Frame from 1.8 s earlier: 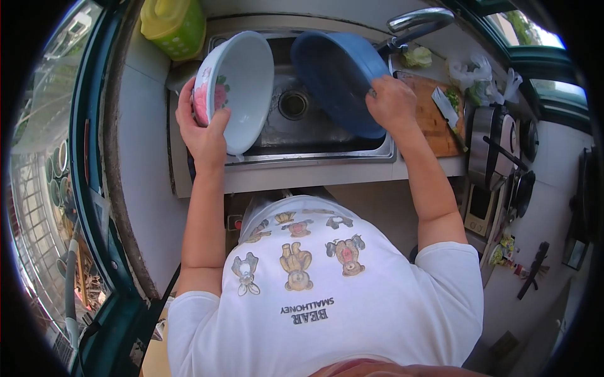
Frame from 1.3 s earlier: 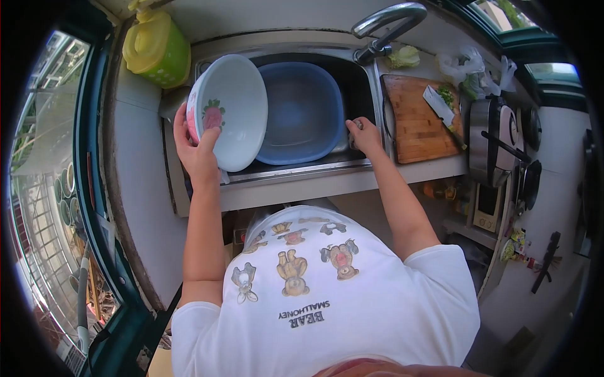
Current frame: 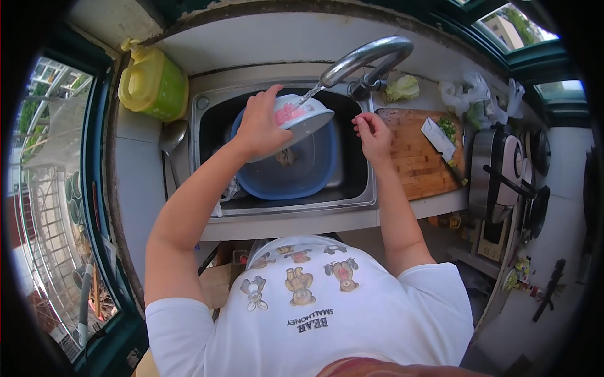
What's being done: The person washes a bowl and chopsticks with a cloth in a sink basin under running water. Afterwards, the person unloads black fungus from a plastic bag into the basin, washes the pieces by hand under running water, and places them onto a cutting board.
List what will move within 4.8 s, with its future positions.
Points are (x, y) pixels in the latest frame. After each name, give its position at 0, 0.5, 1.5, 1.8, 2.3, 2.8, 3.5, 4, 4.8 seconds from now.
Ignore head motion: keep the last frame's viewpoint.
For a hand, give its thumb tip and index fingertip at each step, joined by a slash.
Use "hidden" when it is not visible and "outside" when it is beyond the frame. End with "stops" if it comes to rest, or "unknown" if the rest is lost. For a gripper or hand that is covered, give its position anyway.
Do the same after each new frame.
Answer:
white bowl with pink flower pattern: (300, 119) (281, 133) (277, 150) (293, 144) (286, 155) (300, 132) (282, 160) (286, 148) (269, 153)
left hand: (285, 130)/(280, 87) (274, 142)/(272, 101) (255, 168)/(258, 162) (265, 160)/(262, 143) (258, 169)/(261, 170) (279, 158)/(274, 153) (296, 119)/(286, 106) (256, 144)/(252, 143) (249, 174)/(242, 161)
right hand: (360, 119)/(357, 117) (280, 104)/(275, 102) (305, 165)/(306, 151) (319, 165)/(314, 160) (318, 168)/(317, 161) (321, 157)/(320, 150) (310, 171)/(310, 159) (316, 166)/(314, 154) (307, 162)/(307, 159)

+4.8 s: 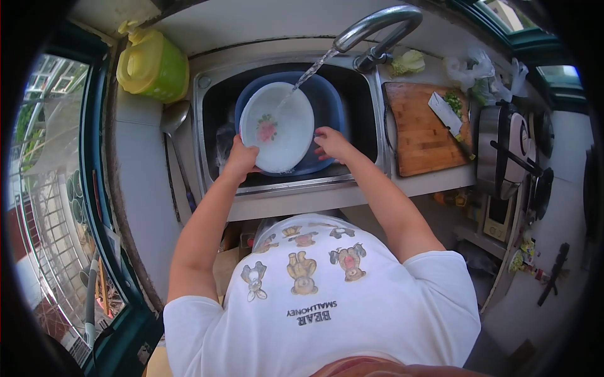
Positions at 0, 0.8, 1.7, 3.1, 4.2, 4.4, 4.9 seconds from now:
white bowl with pink flower pattern: (277, 127) (297, 116) (283, 178) (476, 307) (511, 283) stops
left hand: (256, 149)/(249, 137) (252, 122)/(253, 93) (232, 192)/(232, 176) (473, 301)/(469, 298) (500, 254)/(499, 251) (498, 258)/(496, 255) (482, 268)/(481, 266)
right hand: (315, 136)/(315, 133) (372, 105)/(365, 104) (330, 155)/(315, 159) (461, 315)/(458, 312) (505, 287)/(504, 283) stops

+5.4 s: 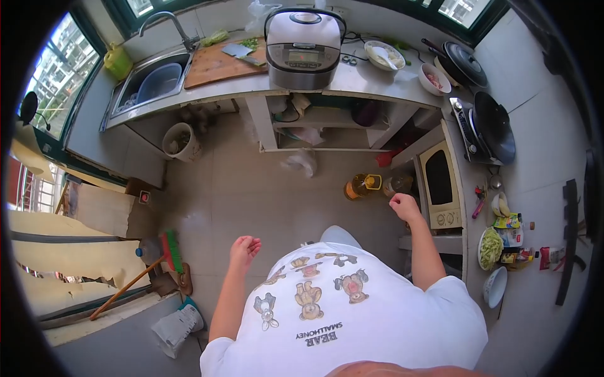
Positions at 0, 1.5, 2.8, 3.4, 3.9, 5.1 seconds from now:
left hand: (249, 237)/(252, 238) (188, 151)/(188, 153) (182, 161)/(184, 163) (158, 207)/(159, 207) (156, 204)/(157, 204) (152, 205)/(154, 205)
right hand: (392, 204)/(393, 201) (367, 45)/(367, 33) (272, 99)/(276, 100) (194, 116)/(198, 111) (190, 119)/(193, 114) (178, 111)/(171, 118)

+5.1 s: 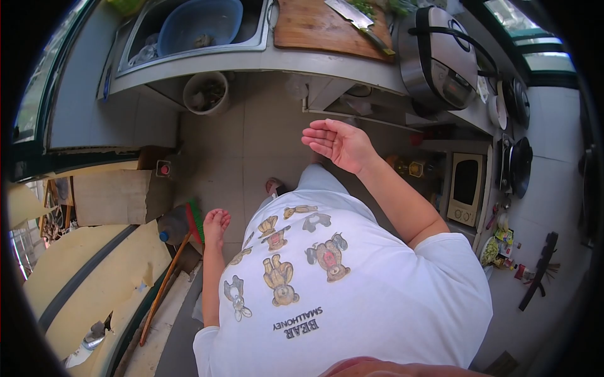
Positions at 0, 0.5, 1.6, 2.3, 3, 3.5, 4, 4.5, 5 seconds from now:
gray-brown dishcloth: (204, 41) (204, 41) (204, 41) (183, 45) (205, 32) (180, 47) (208, 20) (165, 35) (185, 46)
left hand: (220, 211)/(221, 211) (218, 196)/(218, 196) (192, 99)/(194, 99) (139, 77)/(142, 75) (171, 31)/(173, 31) (173, 39)/(182, 47) (172, 31)/(174, 35) (174, 33)/(178, 31) (167, 40)/(172, 43)
right hand: (330, 120)/(315, 126) (459, 4)/(446, 9) outside (188, 48)/(189, 41) (203, 44)/(204, 38) (176, 45)/(180, 49) (214, 13)/(221, 12) (157, 27)/(161, 27) (194, 57)/(199, 53)

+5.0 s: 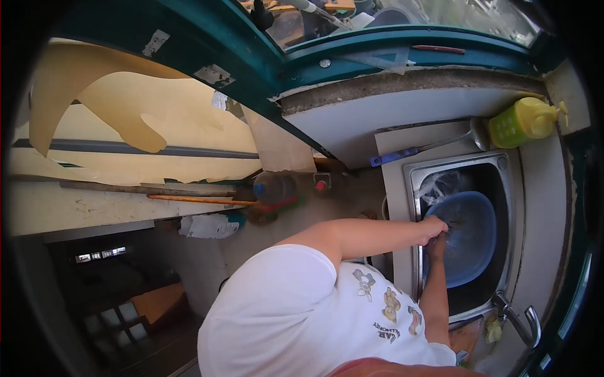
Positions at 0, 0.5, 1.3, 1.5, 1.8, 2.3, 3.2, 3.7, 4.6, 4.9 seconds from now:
blue plastic basin: (462, 238) (462, 238) (462, 238) (462, 238) (456, 238) (463, 267) (460, 251) (466, 254) stops
gray-brown dishcloth: (442, 233) (462, 247) (465, 262) (461, 264) (463, 250) (449, 195) (429, 201) (452, 315) (473, 339) (478, 345)
clear plastic bag of black fungus: (440, 187) (440, 187) (440, 187) (440, 187) (440, 187) (440, 187) (440, 187) (440, 187) (446, 187) (455, 197)
left hand: (447, 230)/(445, 229) (467, 235)/(462, 244) (460, 280)/(454, 275) (459, 278)/(455, 272) (451, 258)/(450, 247) (446, 219)/(443, 207) (429, 224)/(424, 222) (425, 315)/(443, 303) (432, 194)/(436, 188) (467, 196)/(463, 192)
right hand: (433, 233)/(438, 232) (471, 251)/(473, 247) (492, 241)/(479, 249) (484, 240)/(474, 250) (487, 270)/(486, 268) (472, 300)/(470, 301) (455, 297)/(454, 300) (459, 336)/(463, 334) (456, 294)/(459, 287) (462, 265)/(464, 258)

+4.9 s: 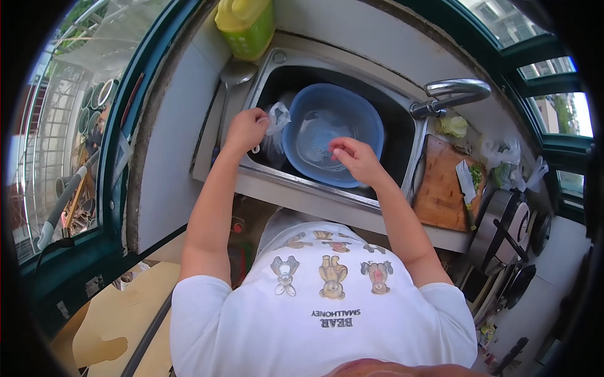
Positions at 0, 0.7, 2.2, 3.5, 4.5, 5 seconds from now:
clear plastic bag of black fungus: (275, 127) (301, 141) (373, 201) (401, 204) (343, 157) (334, 120)
left hand: (268, 122)/(266, 121) (280, 137)/(276, 122) (377, 192)/(381, 188) (407, 225)/(420, 221) (333, 133)/(305, 113) (350, 149)/(336, 139)
right hand: (335, 153)/(332, 147) (303, 121)/(298, 114) (412, 208)/(408, 204) (452, 197)/(452, 197) (374, 139)/(370, 157) (375, 110)/(358, 116)

